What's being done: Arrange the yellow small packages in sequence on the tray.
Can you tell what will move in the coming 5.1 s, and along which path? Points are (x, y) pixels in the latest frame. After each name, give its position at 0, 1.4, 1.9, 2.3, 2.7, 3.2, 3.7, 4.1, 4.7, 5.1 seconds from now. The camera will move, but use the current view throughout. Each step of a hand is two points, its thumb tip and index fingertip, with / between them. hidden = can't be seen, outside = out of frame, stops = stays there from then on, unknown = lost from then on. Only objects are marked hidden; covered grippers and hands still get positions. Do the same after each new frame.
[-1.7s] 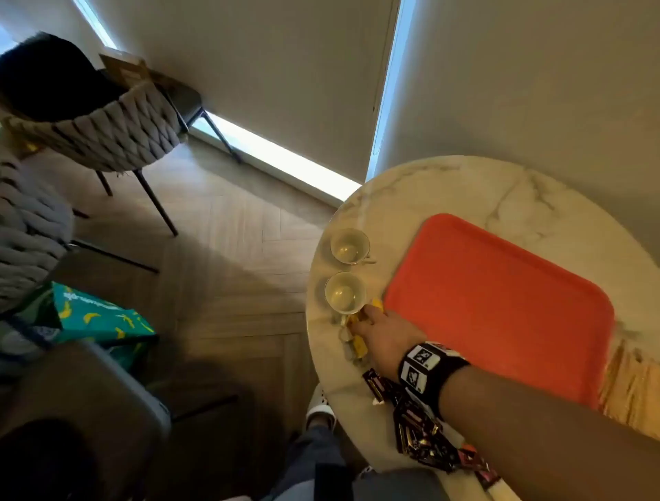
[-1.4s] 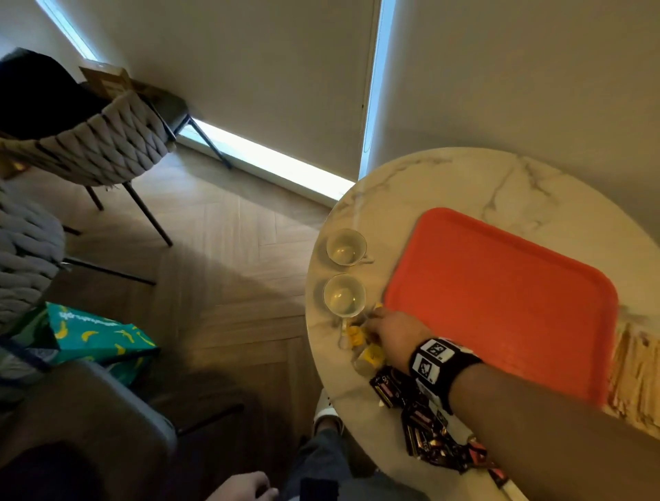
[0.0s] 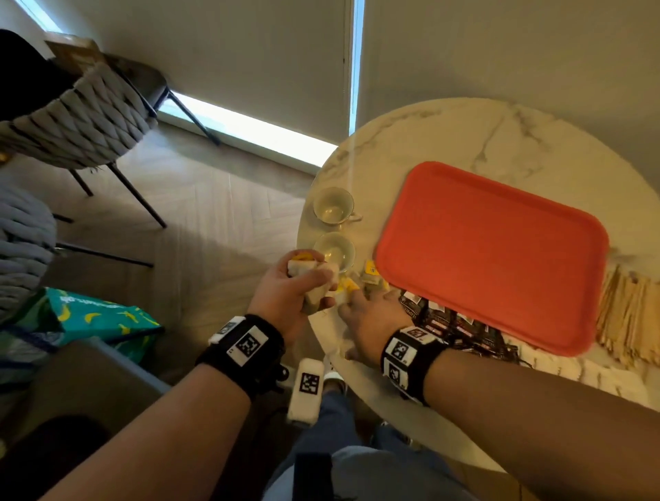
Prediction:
bunch of tea bags with yellow tags: (307, 271) (426, 267) (454, 210) (447, 233) (436, 231) (436, 222) (438, 200) (445, 205) (430, 193) (442, 177)
tea bag with yellow tag: hidden hidden hidden (472, 220) (503, 210) (482, 208) (496, 218) (475, 204) (505, 195) (477, 181)
left hand: (331, 274)/(323, 257) (436, 242)/(457, 258) (457, 172)/(478, 192) (465, 211)/(475, 221) (453, 214)/(457, 214) (447, 201)/(452, 201) (456, 199)/(456, 195) (474, 210)/(476, 206) (444, 194)/(449, 179) (465, 169)/(464, 164)
right hand: (348, 350)/(344, 308) (443, 260)/(450, 250) (461, 188)/(463, 186) (472, 216)/(473, 214) (503, 206)/(503, 205) (487, 204)/(492, 205) (498, 198)/(505, 212) (488, 200)/(473, 203) (508, 189)/(512, 192) (484, 185)/(492, 171)

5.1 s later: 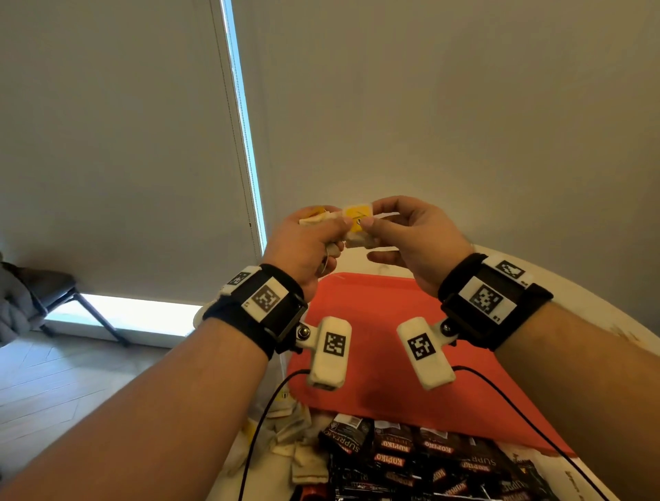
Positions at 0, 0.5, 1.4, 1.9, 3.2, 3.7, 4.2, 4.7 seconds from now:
bunch of tea bags with yellow tags: (326, 236) (301, 236) (305, 259) (295, 266) (287, 248) (290, 254) (300, 261) (320, 279)
tea bag with yellow tag: (358, 224) (341, 270) (336, 279) stops
tea bag with yellow tag: hidden hidden (314, 237) (347, 219) (330, 285) (329, 290) stops
left hand: (344, 220)/(342, 217) (309, 223)/(305, 228) (309, 237)/(311, 245) (303, 241)/(301, 246) (299, 233)/(294, 233) (302, 240)/(297, 237) (297, 241)/(299, 247) (317, 248)/(332, 260)
right hand: (364, 224)/(368, 214) (342, 276)/(351, 273) (335, 226)/(331, 245) (349, 197)/(352, 201) (338, 294)/(344, 283) (344, 290)/(347, 283) (342, 270)/(343, 271) (341, 249)/(340, 247)

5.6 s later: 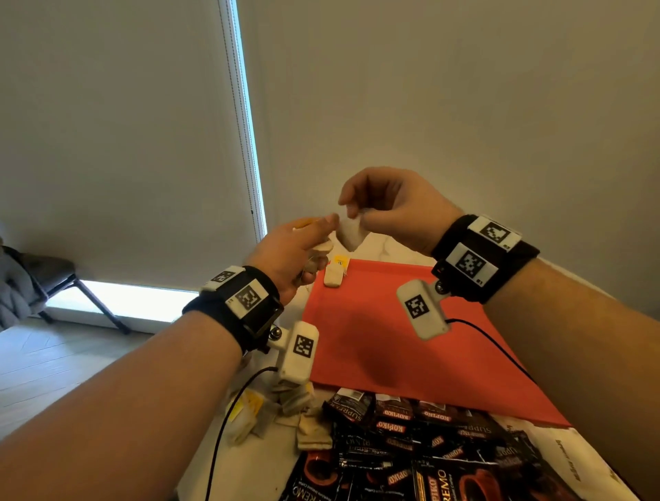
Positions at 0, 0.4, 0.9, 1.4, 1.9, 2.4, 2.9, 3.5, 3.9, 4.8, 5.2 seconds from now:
bunch of tea bags with yellow tags: (316, 251) (319, 228) (305, 232) (294, 233) (302, 246) (319, 267) (305, 251) (301, 213) (296, 221) (287, 227) (305, 247)
tea bag with yellow tag: (350, 231) (355, 215) (337, 217) (333, 277) stops
tea bag with yellow tag: hidden hidden hidden hidden hidden (322, 249) (361, 233) (336, 228) (327, 235) (327, 290) (327, 292)
left hand: (333, 218)/(336, 229) (346, 225)/(341, 225) (321, 219)/(318, 226) (306, 221)/(297, 226) (308, 223)/(308, 236) (314, 232)/(333, 246) (314, 229)/(314, 244) (327, 208)/(324, 213) (318, 219)/(315, 223) (304, 219)/(301, 233) (300, 218)/(314, 236)
right hand: (364, 223)/(342, 205) (353, 211)/(350, 177) (347, 229)/(356, 210) (341, 285)/(348, 275) (340, 280)/(345, 274) (331, 249)/(329, 237) (367, 220)/(363, 219) (333, 252)/(336, 235) (341, 244)/(348, 229) (337, 292)/(339, 289) (344, 274)/(343, 275)

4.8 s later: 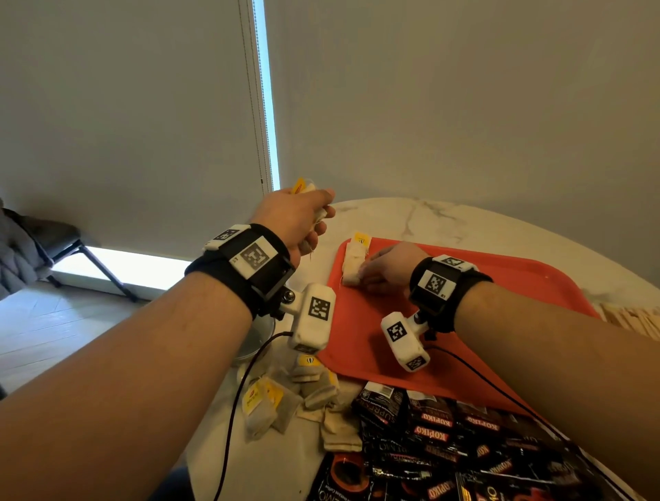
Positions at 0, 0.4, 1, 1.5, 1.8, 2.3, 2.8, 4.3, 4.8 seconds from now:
bunch of tea bags with yellow tags: (310, 200) (330, 224) (352, 257) (343, 263) (331, 238) (333, 209) (344, 237) (322, 224) (327, 239)
tea bag with yellow tag: hidden hidden (357, 235) (358, 238) (382, 204) (377, 253) (381, 238) (348, 282) (350, 283)
left hand: (330, 192)/(326, 207) (326, 190)/(341, 212) (353, 198)/(378, 235) (336, 182)/(374, 239) (338, 199)/(340, 220) (365, 215)/(359, 216) (367, 197)/(374, 222) (329, 210)/(327, 224) (323, 212)/(337, 222)
right hand: (360, 275)/(362, 271) (370, 255)/(368, 256) (366, 227)/(368, 222) (366, 228)/(371, 219) (395, 205)/(394, 197) (384, 214)/(390, 209) (392, 187)/(406, 178) (352, 280)/(358, 285) (368, 250)/(367, 255)

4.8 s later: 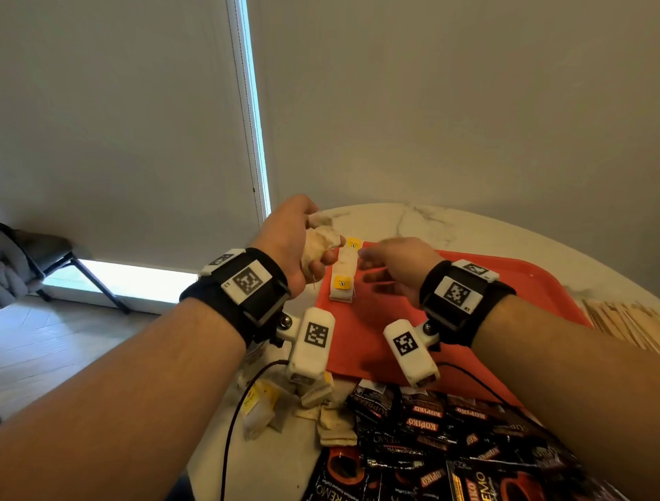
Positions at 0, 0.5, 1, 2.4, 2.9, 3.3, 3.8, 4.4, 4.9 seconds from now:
bunch of tea bags with yellow tags: (320, 243) (342, 268) (337, 238) (309, 235) (326, 259) (350, 285) (327, 252) (330, 214) (314, 207)
tea bag with yellow tag: hidden (355, 242) (378, 219) (339, 297) stops
tea bag with yellow tag: hidden hidden hidden hidden hidden (366, 257) (380, 229) (360, 251) (352, 237)
left hand: (316, 216)/(329, 226) (344, 233)/(360, 239) (348, 202)/(350, 222) (319, 219)/(317, 227) (325, 224)/(342, 236) (361, 265)/(373, 257) (346, 224)/(346, 235) (368, 219)/(366, 222) (352, 213)/(346, 222)
right hand: (359, 253)/(359, 258) (366, 237)/(370, 237) (380, 200)/(383, 202) (351, 290)/(353, 289) (355, 230)/(354, 239) (366, 257)/(367, 239) (389, 233)/(386, 224) (381, 236)/(371, 240) (356, 247)/(356, 241)

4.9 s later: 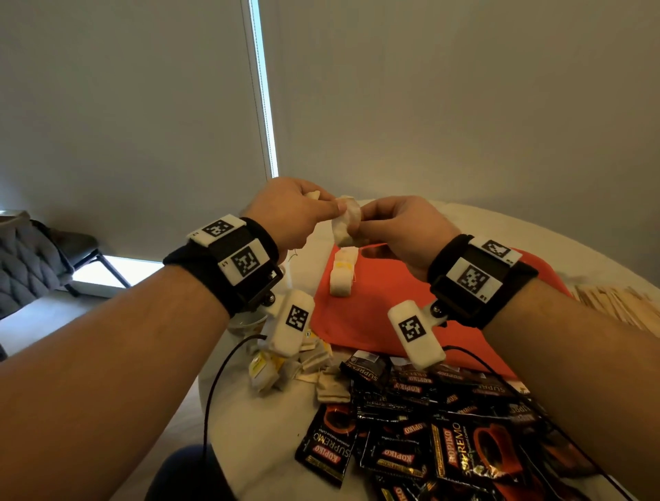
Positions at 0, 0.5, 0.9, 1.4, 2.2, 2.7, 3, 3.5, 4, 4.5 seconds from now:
bunch of tea bags with yellow tags: (312, 195) (300, 217) (298, 223) (303, 235) (343, 235) hidden hidden hidden hidden hidden
tea bag with yellow tag: (345, 221) (340, 290) stops
tea bag with yellow tag: hidden hidden hidden hidden (370, 230) (372, 222) (358, 233) (337, 294) (333, 299) (334, 300)
tea bag with yellow tag: hidden hidden hidden hidden hidden hidden hidden (293, 228) (232, 193) (278, 222)
left hand: (346, 200)/(341, 208) (312, 203)/(311, 207) (310, 209)/(307, 214) (302, 206)/(315, 220) (356, 220)/(351, 219) (363, 215)/(366, 220) (347, 218)/(347, 222) (294, 254)/(297, 231) (245, 198)/(240, 201) (276, 224)/(278, 221)
right hand: (350, 231)/(351, 225) (346, 298)/(352, 289) (342, 289)/(345, 290) (350, 266)/(350, 268) (378, 221)/(376, 219) (379, 220)/(381, 204) (367, 237)/(374, 215) (346, 296)/(350, 287) (339, 304)/(341, 298) (353, 286)/(349, 295)

